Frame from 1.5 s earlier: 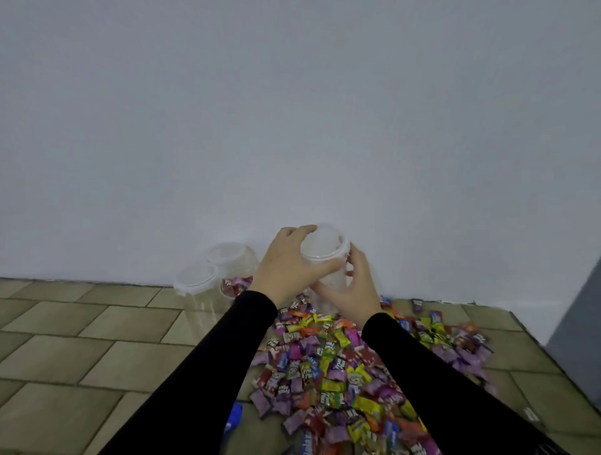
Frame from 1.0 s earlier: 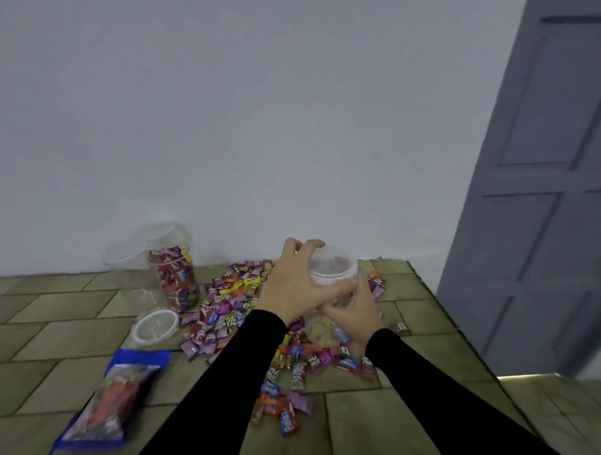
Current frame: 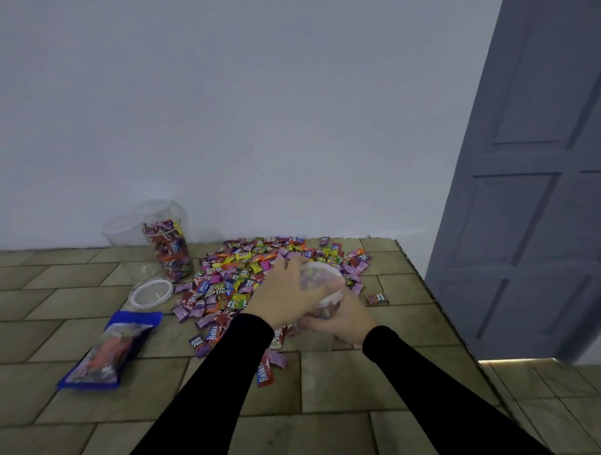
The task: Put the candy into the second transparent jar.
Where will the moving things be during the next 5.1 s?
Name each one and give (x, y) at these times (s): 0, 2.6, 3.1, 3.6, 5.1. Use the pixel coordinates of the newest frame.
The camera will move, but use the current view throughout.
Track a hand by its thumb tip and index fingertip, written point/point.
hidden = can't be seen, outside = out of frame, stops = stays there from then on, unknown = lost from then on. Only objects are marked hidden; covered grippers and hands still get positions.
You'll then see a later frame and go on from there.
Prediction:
tall transparent plastic jar: (318, 315) hidden (319, 318) (315, 316) (315, 328)
round clear lid with white rim: (319, 280) hidden hidden (307, 260) (293, 397)

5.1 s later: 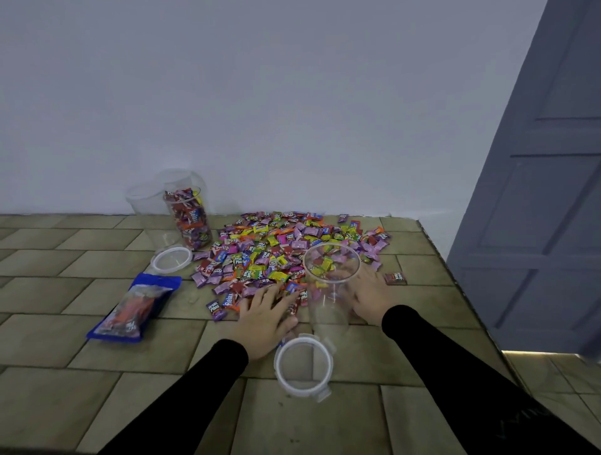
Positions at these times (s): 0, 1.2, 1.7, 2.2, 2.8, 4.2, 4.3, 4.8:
handful of wrapped candies: hidden (284, 274) (297, 249) (296, 198) (310, 220) (307, 232) (307, 233) (325, 310)
handful of wrapped candies: hidden (333, 274) (352, 241) (360, 194) (347, 217) (347, 235) stops
left hand: (301, 316)/(298, 292) (307, 274)/(300, 271) (312, 242)/(309, 242) (307, 187)/(307, 188) (324, 210)/(325, 204) (326, 221)/(325, 217) (326, 223)/(325, 222) (301, 220)/(327, 226)
right hand: (338, 287)/(336, 272) (319, 264)/(321, 262) (337, 228)/(338, 225) (353, 178)/(346, 177) (345, 196)/(335, 202) (344, 213)/(341, 214) (346, 212)/(344, 217) (347, 212)/(345, 218)

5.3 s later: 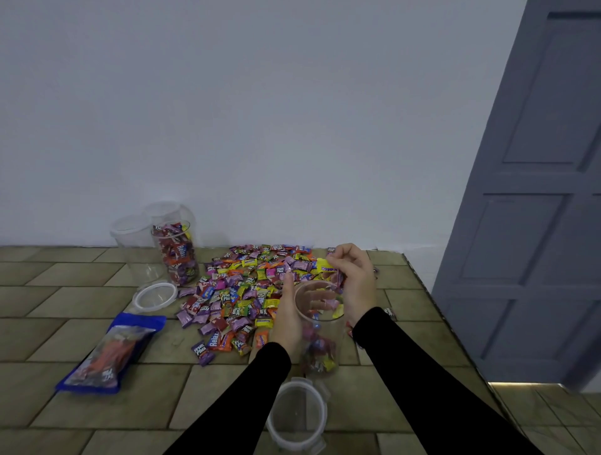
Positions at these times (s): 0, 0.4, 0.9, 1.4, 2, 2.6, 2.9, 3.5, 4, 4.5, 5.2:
handful of wrapped candies: (337, 279) (323, 349) hidden hidden hidden hidden hidden hidden hidden hidden hidden
handful of wrapped candies: hidden hidden hidden hidden hidden (318, 259) (315, 251) (304, 240) (305, 228) (302, 250) (301, 257)
handful of wrapped candies: hidden hidden hidden hidden hidden (344, 270) (345, 264) (347, 248) (348, 229) (353, 243) (350, 241)
left hand: (289, 270)/(330, 289) (292, 271)/(331, 291) (318, 283)/(316, 283) (351, 280)/(344, 261) (344, 258)/(341, 251) (331, 254)/(325, 252) (325, 244)/(318, 248) (314, 233)/(308, 238) (314, 214)/(311, 228) (305, 232)/(308, 242) (311, 240)/(314, 245)
right hand: (324, 258)/(334, 261) (327, 253)/(327, 261) (341, 293)/(350, 290) (354, 278)/(357, 264) (341, 265)/(347, 259) (333, 258)/(339, 266) (333, 252)/(337, 263) (335, 234)/(336, 246) (356, 207)/(345, 221) (365, 227)/(353, 241) (361, 226)/(351, 239)

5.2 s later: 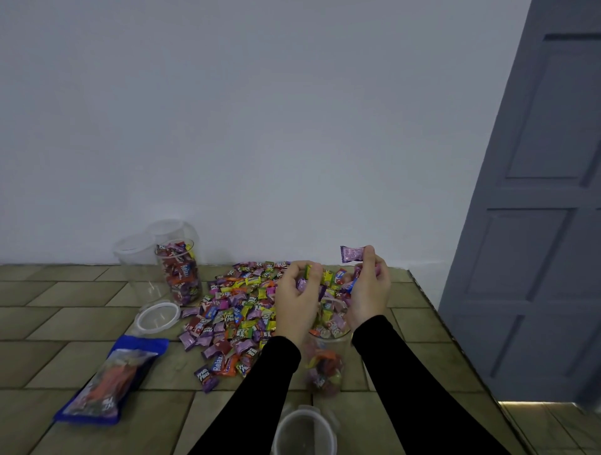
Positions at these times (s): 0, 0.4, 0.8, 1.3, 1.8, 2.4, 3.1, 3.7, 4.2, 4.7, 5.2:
handful of wrapped candies: (308, 280) (309, 288) (324, 362) hidden hidden hidden hidden hidden hidden hidden hidden
handful of wrapped candies: (357, 263) (354, 264) (354, 265) (342, 270) (339, 286) (333, 292) (334, 301) (325, 353) hidden hidden hidden
handful of wrapped candies: hidden hidden hidden hidden hidden hidden hidden hidden hidden (332, 294) (330, 279)
left hand: (318, 262)/(320, 267) (320, 287)/(323, 277) (314, 271)/(328, 262) (290, 274)/(342, 300) (294, 273)/(334, 298) (297, 273)/(330, 298) (300, 274)/(332, 296) (308, 292)/(312, 301) (329, 310)/(318, 289) (313, 293)/(307, 281) (305, 283)/(306, 274)
right hand: (368, 247)/(358, 261) (365, 247)/(355, 261) (365, 247)/(355, 260) (353, 246)/(348, 262) (338, 258)/(340, 271) (329, 256)/(335, 272) (320, 269)/(313, 261) (343, 274)/(336, 275) (323, 306)/(329, 289) (321, 289)/(327, 286) (321, 274)/(325, 276)

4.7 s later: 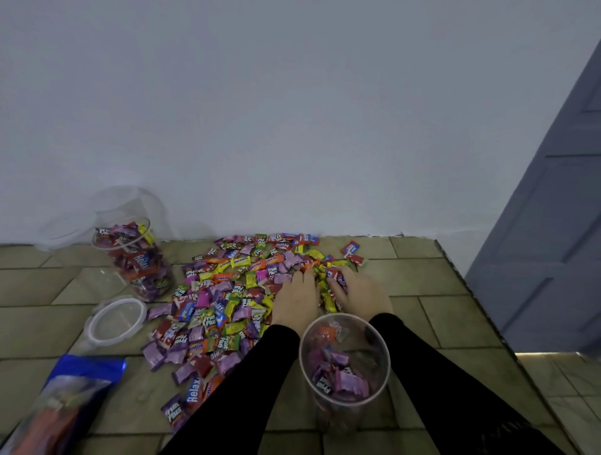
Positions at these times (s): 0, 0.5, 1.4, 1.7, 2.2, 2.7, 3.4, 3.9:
handful of wrapped candies: (297, 289) (293, 279) (275, 273) (276, 272) (298, 292) (309, 313) (310, 325) (310, 332)
handful of wrapped candies: (342, 281) (341, 265) (352, 235) (361, 234) (384, 255) (385, 260) (375, 261) (373, 261)
left hand: (318, 282)/(310, 264) (307, 272)/(308, 258) (282, 263)/(283, 251) (280, 260)/(283, 247) (293, 275)/(298, 258) (304, 304)/(312, 289) (317, 307)/(335, 310) (331, 316)/(332, 303)
right hand: (329, 276)/(335, 270) (329, 261)/(333, 260) (346, 230)/(342, 249) (359, 225)/(348, 243) (414, 237)/(386, 246) (416, 245)/(387, 244) (400, 242)/(373, 253) (395, 240)/(370, 255)

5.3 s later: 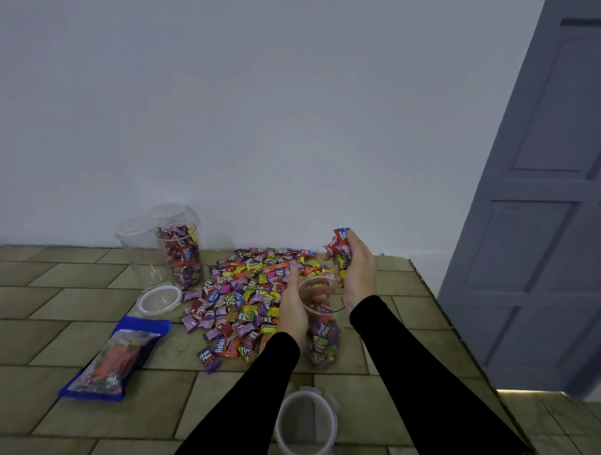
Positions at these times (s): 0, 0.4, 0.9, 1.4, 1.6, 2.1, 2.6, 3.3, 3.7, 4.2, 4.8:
handful of wrapped candies: (340, 249) (333, 255) (331, 254) (322, 304) hidden hidden hidden hidden hidden hidden hidden
handful of wrapped candies: hidden hidden hidden hidden hidden hidden hidden hidden hidden (295, 275) (294, 246)
handful of wrapped candies: hidden hidden hidden hidden hidden hidden hidden hidden hidden (327, 271) (337, 238)
left hand: (294, 264)/(332, 283) (293, 265)/(330, 282) (293, 265)/(326, 275) (294, 264)/(328, 283) (295, 266)/(329, 285) (293, 265)/(323, 282) (278, 257)/(315, 271) (326, 297)/(306, 271) (323, 284)/(311, 274) (311, 271)/(303, 268) (301, 240)/(298, 244)
right hand: (349, 231)/(337, 237) (334, 243)/(332, 241) (332, 245)/(333, 240) (331, 268)/(338, 255) (327, 260)/(325, 250) (312, 313)/(314, 313) (301, 273)/(302, 269) (327, 285)/(327, 277) (320, 270)/(327, 258) (318, 263)/(322, 269) (336, 221)/(330, 232)

